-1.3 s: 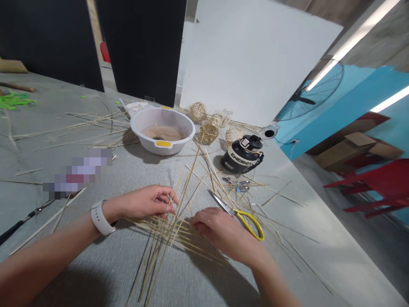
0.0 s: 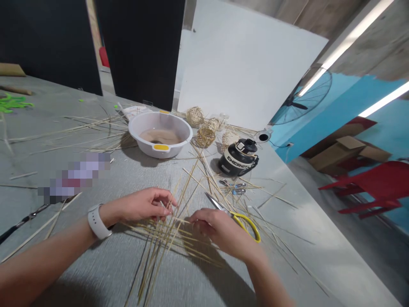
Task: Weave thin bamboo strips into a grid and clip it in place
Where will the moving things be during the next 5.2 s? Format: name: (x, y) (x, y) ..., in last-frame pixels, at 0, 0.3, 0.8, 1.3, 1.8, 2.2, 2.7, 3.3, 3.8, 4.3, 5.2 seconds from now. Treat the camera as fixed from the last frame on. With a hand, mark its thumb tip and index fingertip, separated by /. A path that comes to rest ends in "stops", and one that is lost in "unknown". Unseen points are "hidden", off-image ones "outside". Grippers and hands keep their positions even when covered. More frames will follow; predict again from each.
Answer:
woven bamboo strip grid: (161, 233) (160, 234) (161, 239) (158, 240) (157, 245) (154, 245) (152, 243) (144, 247) (145, 253) (146, 245) (146, 237)
single thin bamboo strip: (197, 224) (194, 225) (193, 231) (190, 236) (189, 240) (188, 236) (187, 231) (184, 240) (181, 237) (181, 245) (178, 255)
left hand: (172, 213)/(178, 208) (171, 215)/(175, 210) (172, 221)/(176, 218) (169, 223)/(169, 215) (171, 223)/(168, 216) (173, 221)/(169, 213) (173, 218)/(174, 213) (163, 222)/(170, 221) (161, 223)/(166, 216) (151, 214)/(156, 214) (135, 257)/(147, 242)
right hand: (203, 226)/(188, 229) (198, 226)/(186, 229) (196, 231)/(182, 234) (194, 236)/(185, 241) (191, 239)/(183, 243) (190, 235)/(179, 240) (182, 231)/(178, 236) (173, 232)/(173, 235) (170, 213)/(173, 223) (174, 241)/(176, 245) (159, 232)/(158, 230)

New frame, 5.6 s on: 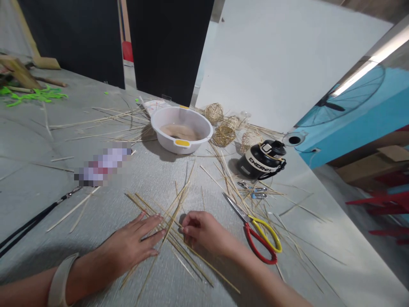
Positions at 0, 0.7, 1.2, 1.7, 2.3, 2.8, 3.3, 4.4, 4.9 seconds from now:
woven bamboo strip grid: (162, 229) (162, 224) (162, 225) (162, 225) (162, 221) (156, 214) (153, 210) (158, 203) (158, 204)
left hand: (156, 247)/(165, 233) (159, 245)/(162, 224) (161, 245)/(169, 217) (162, 244)/(167, 220) (156, 235)/(169, 215) (143, 222)/(170, 208) (146, 226)/(162, 208) (131, 227)/(151, 217) (148, 222)/(166, 207)
right hand: (186, 232)/(186, 234) (179, 231)/(181, 229) (172, 240)/(175, 227) (171, 239)/(173, 228) (190, 215)/(178, 208) (189, 223)/(187, 225) (179, 232)/(181, 230) (215, 239)/(210, 241) (178, 206)/(176, 203)

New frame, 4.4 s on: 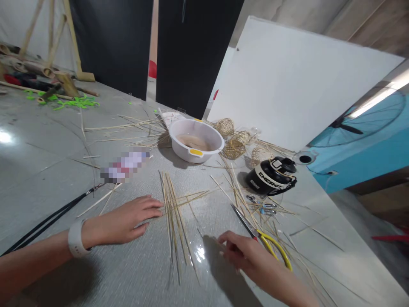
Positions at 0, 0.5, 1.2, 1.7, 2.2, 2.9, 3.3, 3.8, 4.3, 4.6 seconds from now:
woven bamboo strip grid: (171, 205) (170, 206) (180, 221) stops
single thin bamboo strip: hidden hidden (208, 232) (204, 244) (197, 248) (209, 248) (204, 246) stops
left hand: (146, 224)/(164, 217) (160, 222)/(177, 210) (169, 231)/(180, 220) (168, 226)/(179, 225) (168, 226)/(178, 224) (167, 226)/(180, 224) (166, 225)/(179, 224) (166, 225)/(179, 223) (166, 224)/(177, 223) (166, 223)/(176, 221)
right hand: (223, 245)/(218, 247) (193, 207)/(190, 205) (195, 231)/(194, 223) (197, 237)/(191, 236) (196, 239)/(187, 233) (196, 238)/(192, 239) (194, 236)/(187, 230) stops

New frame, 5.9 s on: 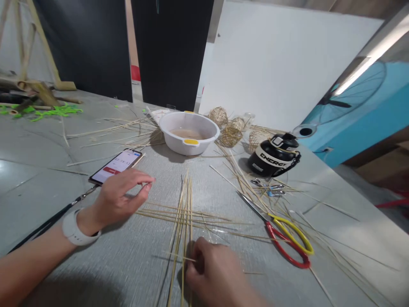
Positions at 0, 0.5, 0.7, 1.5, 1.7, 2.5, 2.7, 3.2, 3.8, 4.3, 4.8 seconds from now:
single thin bamboo strip: (204, 263) (211, 266) (215, 259) (211, 254) (222, 246) (213, 238) (224, 240) (227, 234) (214, 230) (212, 223) (212, 223)
left hand: (147, 186)/(153, 183) (159, 227)/(177, 220) (167, 224)/(177, 218) (173, 219)/(171, 224) (172, 219)/(171, 224) (175, 222)/(170, 230) (173, 223)/(169, 231) (172, 220)/(166, 229) (169, 229)/(180, 227) (171, 226)/(184, 218) (167, 221)/(185, 216)
right hand: (196, 265)/(192, 265) (200, 264)/(196, 268) (201, 260)/(200, 264) (197, 250)/(199, 257) (205, 238)/(199, 232) (201, 235)/(197, 239) (201, 234)/(200, 239) (200, 228)/(202, 227) (199, 228)/(189, 223) (196, 223)/(188, 217) (197, 219)/(187, 217)

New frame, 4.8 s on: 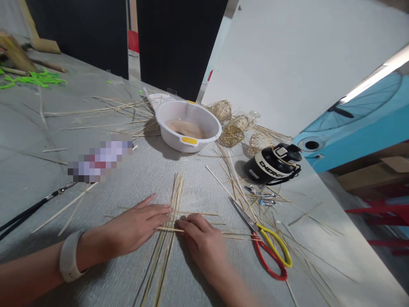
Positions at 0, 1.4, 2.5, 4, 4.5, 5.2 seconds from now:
woven bamboo strip grid: (171, 219) (173, 218) (171, 219) (167, 223) (167, 226) (167, 236)
single thin bamboo strip: (200, 232) (201, 237) (201, 236) (185, 258) (187, 267) (209, 269)
left hand: (153, 225)/(173, 221) (170, 203)/(170, 205) (157, 223)/(171, 212) (144, 243)/(176, 215) (163, 243)/(180, 240) (162, 250)/(181, 251)
right hand: (185, 227)/(176, 223) (175, 236)/(173, 222) (175, 238)/(172, 222) (172, 254)/(179, 265) (172, 256)/(177, 267) (192, 263)/(197, 282)

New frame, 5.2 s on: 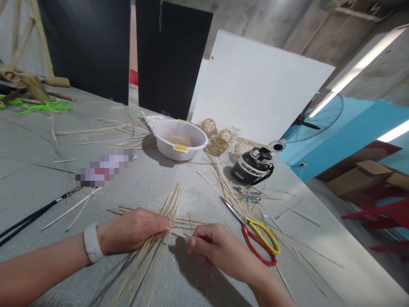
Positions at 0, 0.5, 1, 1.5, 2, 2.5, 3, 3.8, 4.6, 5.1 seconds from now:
single thin bamboo strip: (201, 245) (203, 249) (195, 256) (185, 259) (182, 257) (180, 257) (203, 244) (200, 249) stops
left hand: (161, 234)/(177, 234) (162, 236)/(174, 229) (162, 236)/(171, 232) (163, 232)/(165, 231) (161, 227)/(163, 230) (161, 228)/(161, 232) (159, 228)/(167, 230) (157, 235)/(165, 240) (157, 235)/(167, 238) (158, 238)/(169, 235)
right hand: (187, 241)/(192, 258) (197, 255)/(191, 264) (187, 251)/(184, 261) (174, 249)/(174, 261) (172, 245)/(171, 259) (171, 244)/(170, 257) (179, 242)/(177, 252) (183, 238)/(180, 250) (176, 238)/(174, 235) (175, 238)/(174, 239)

